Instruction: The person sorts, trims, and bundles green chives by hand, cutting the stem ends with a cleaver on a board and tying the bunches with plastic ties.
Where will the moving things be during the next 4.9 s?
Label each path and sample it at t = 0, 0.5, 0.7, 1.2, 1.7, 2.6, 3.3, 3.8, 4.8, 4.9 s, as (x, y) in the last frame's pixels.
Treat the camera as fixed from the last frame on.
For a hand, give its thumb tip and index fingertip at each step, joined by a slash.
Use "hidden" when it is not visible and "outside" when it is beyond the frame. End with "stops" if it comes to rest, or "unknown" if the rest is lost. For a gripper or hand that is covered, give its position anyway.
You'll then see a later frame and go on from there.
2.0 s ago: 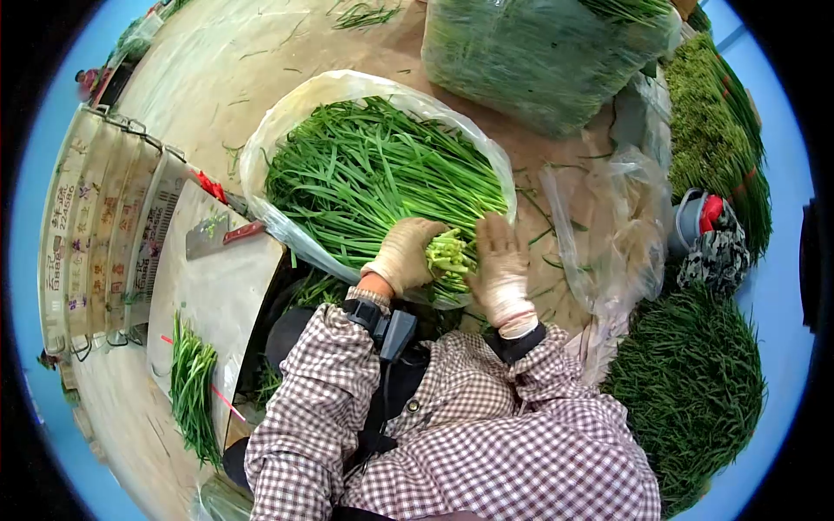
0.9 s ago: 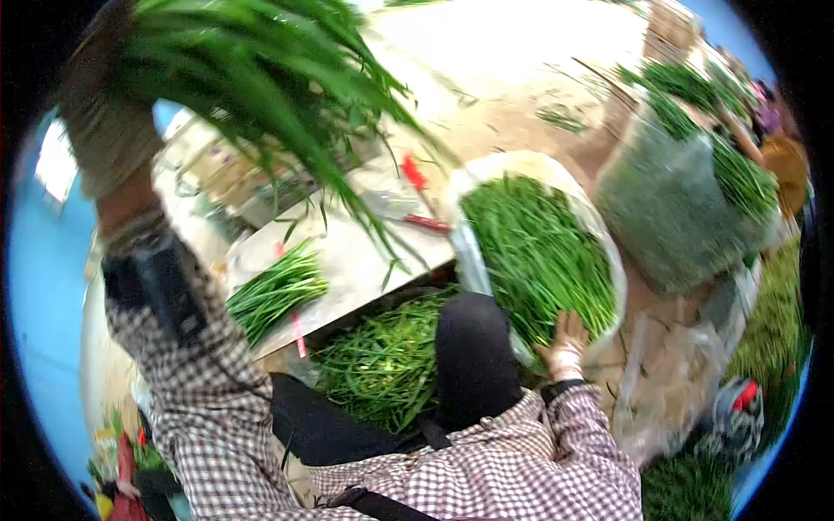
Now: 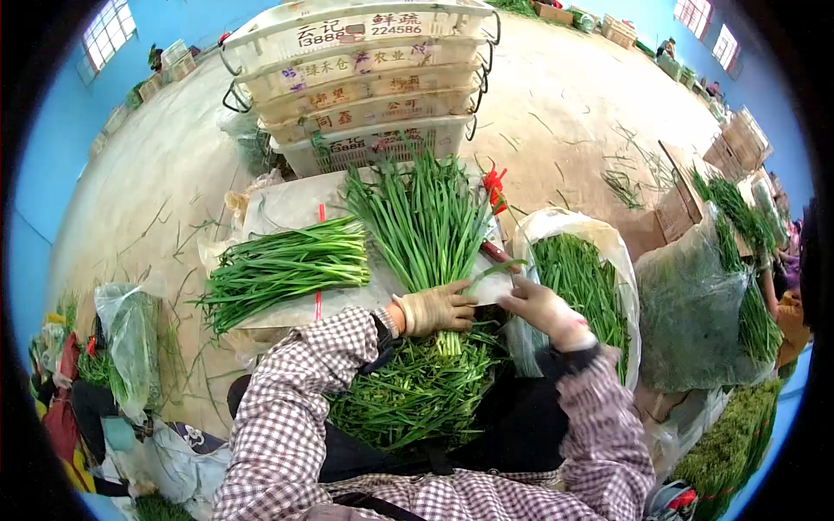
bunch of green chives: (424, 241) (429, 241) (434, 224) (448, 220) (460, 138) (432, 194) (200, 301) (193, 351) (218, 371) (220, 376)
left hand: (448, 319)/(472, 322) (411, 273)/(391, 266) (432, 229)/(423, 247) (461, 267)/(437, 237) (477, 240)/(423, 148) (449, 250)/(434, 211) (127, 268)/(139, 264) (140, 323)/(150, 321) (148, 378)/(157, 368) (153, 384)/(163, 373)
right hand: (507, 304)/(514, 283) (462, 249)/(475, 251) (446, 254)/(462, 254) (444, 276)/(453, 252) (438, 237)/(458, 179) (440, 235)/(426, 215) (429, 397)/(435, 384) (350, 439)/(352, 417) (344, 450)/(339, 442) (391, 437)/(386, 425)

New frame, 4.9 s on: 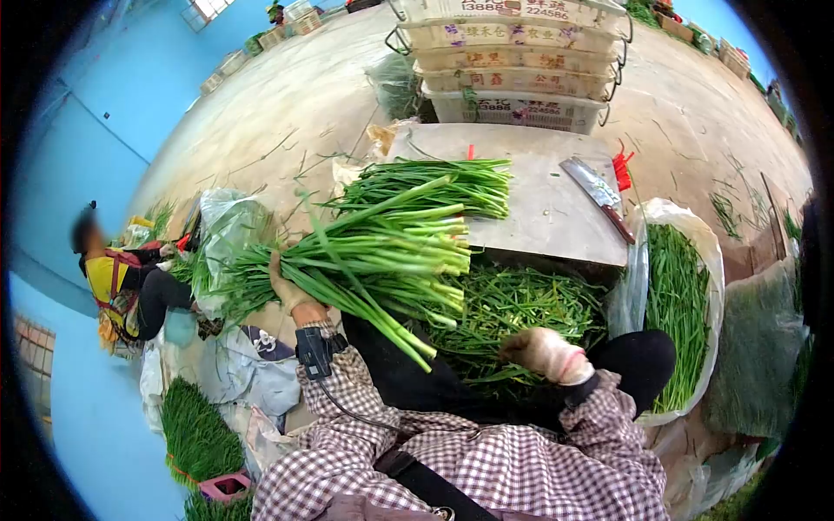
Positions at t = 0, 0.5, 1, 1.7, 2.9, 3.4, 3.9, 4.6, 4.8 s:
bunch of green chives: (349, 260) (351, 272) (350, 285) (349, 299) (368, 294) (363, 294) (363, 293) (337, 250) (331, 240)
left hand: (272, 252)/(288, 244) (286, 267)/(297, 261) (276, 272)/(288, 267) (289, 277)/(298, 274) (299, 271)/(308, 269) (298, 275)/(307, 272) (299, 270)/(309, 268) (253, 235)/(267, 230) (250, 225)/(264, 220)
right hand: (502, 356)/(499, 345) (413, 311)/(430, 251) (560, 255)/(545, 270) (459, 291)/(455, 280) (419, 352)/(411, 309) (531, 346)/(519, 338) (456, 308)/(438, 287) (470, 278)/(472, 271) (470, 269)/(484, 253)

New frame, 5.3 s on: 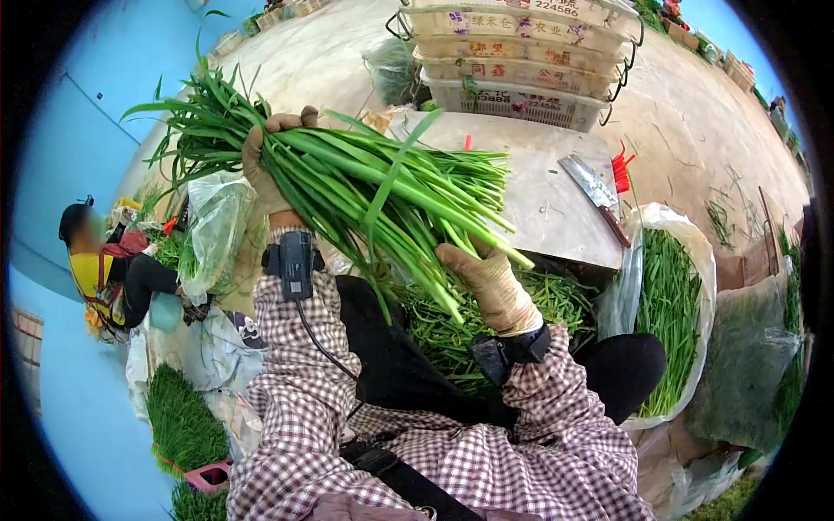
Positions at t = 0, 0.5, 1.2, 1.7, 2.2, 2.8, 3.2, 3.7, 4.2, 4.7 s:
bunch of green chives: (332, 176) (331, 149) (367, 155) (379, 158) (369, 160) (333, 159) (351, 161) (332, 160) (329, 168) (320, 172)
left hand: (252, 132)/(276, 115) (255, 102)/(274, 104) (302, 102)/(323, 103) (314, 98)/(336, 103) (303, 106)/(325, 105) (267, 110)/(278, 112) (287, 113)/(302, 114) (259, 115)/(272, 116) (257, 134)/(267, 134) (240, 147)/(251, 146)
right hand: (440, 251)/(444, 219) (533, 318)/(533, 306) (473, 207)/(470, 205) (514, 218)/(498, 218) (477, 217)/(476, 215) (494, 269)/(500, 250) (471, 235)/(469, 237) (454, 316)/(460, 275) (488, 277)/(490, 265) (502, 339)/(500, 327)

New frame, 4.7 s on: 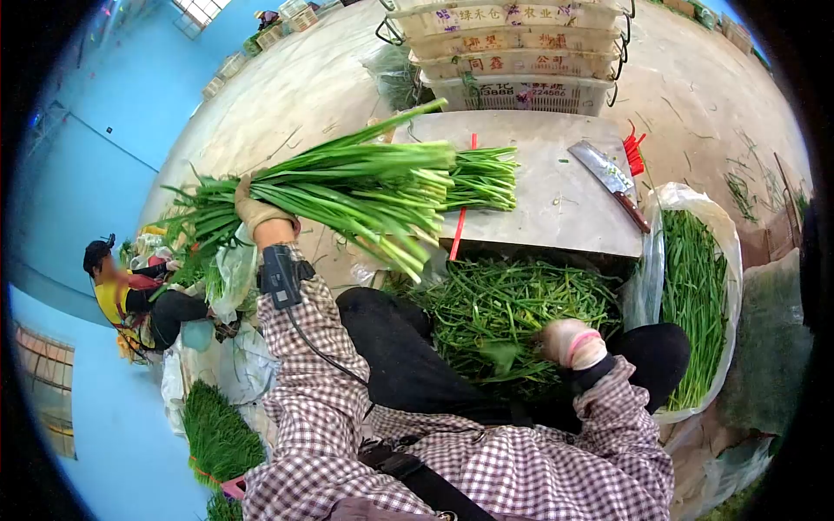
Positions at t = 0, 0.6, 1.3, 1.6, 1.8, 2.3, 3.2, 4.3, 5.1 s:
bunch of green chives: (326, 189) (338, 201) (334, 216) (345, 223) (357, 222) (363, 231) (335, 265) (290, 303) (305, 298)
left hand: (245, 174)/(255, 172) (261, 213)/(278, 208) (263, 233)/(279, 219) (276, 227)/(295, 216) (285, 221)/(307, 210) (285, 219)/(304, 209) (260, 220)/(267, 206) (167, 280)/(153, 247) (177, 266)/(163, 240)
right hand: (521, 339)/(520, 327) (482, 230)/(481, 218) (532, 294)/(531, 299) (504, 240)/(505, 207) (440, 215)/(424, 178) (491, 254)/(484, 241) (529, 331)/(515, 302) (497, 257)/(493, 245) (467, 314)/(455, 286)

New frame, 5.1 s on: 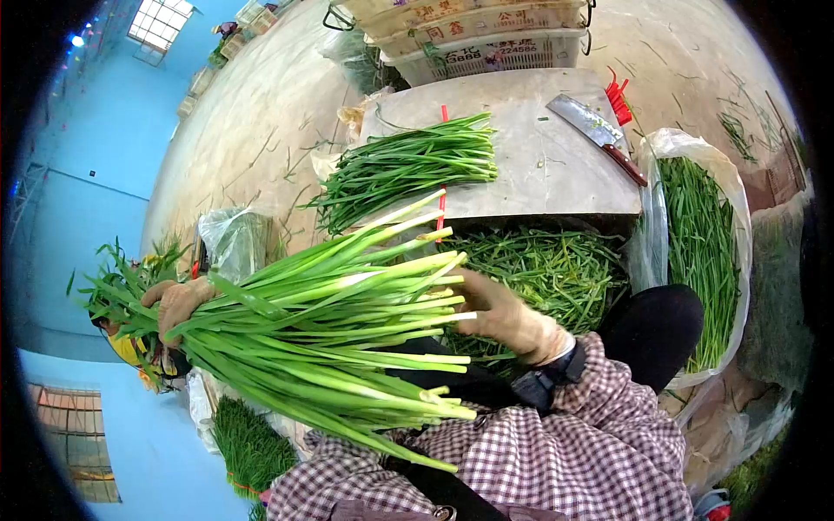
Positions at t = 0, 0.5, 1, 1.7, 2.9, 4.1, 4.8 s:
bunch of green chives: (287, 326) (285, 328) (305, 308) (295, 314) (267, 203) (369, 6) (547, 5)
left hand: (160, 326)/(141, 306) (168, 327)/(152, 317) (188, 303)/(175, 300) (177, 310)/(167, 300) (165, 183)/(190, 167) outside (609, 44)/(572, 17)
right hand: (452, 317)/(437, 285) (493, 280)/(485, 261) (472, 254)/(463, 231) (444, 296)/(440, 286) (541, 258)/(542, 246) (564, 254)/(546, 205) (565, 111)/(594, 45)

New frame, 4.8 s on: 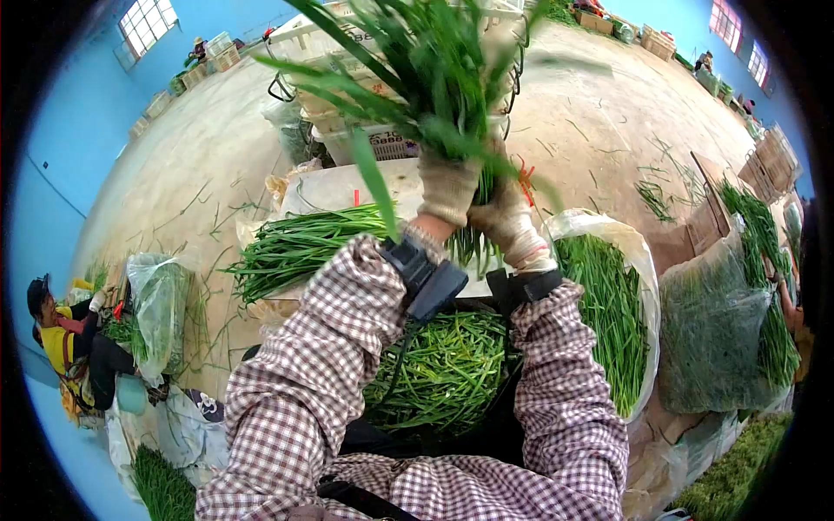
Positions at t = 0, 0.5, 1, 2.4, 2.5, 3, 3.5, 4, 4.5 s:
bunch of green chives: (450, 111) (483, 153) (462, 200) (441, 221) (439, 220) (277, 141) (280, 240) (289, 243) (315, 240)
left hand: (496, 149)/(470, 122) (499, 131)/(492, 120) (408, 239)/(429, 239) (452, 256)/(459, 262) (457, 250)/(464, 251) (313, 174)/(322, 153) (319, 222)/(339, 230) (338, 261)/(335, 213) (346, 274)/(344, 220)
right hand: (452, 209)/(490, 144) (460, 188)/(469, 162) (456, 178)/(449, 185) (436, 263)/(438, 265) (432, 267)/(435, 263) (310, 206)/(309, 145) (344, 248)/(332, 211) (357, 249)/(351, 217) (353, 285)/(350, 255)

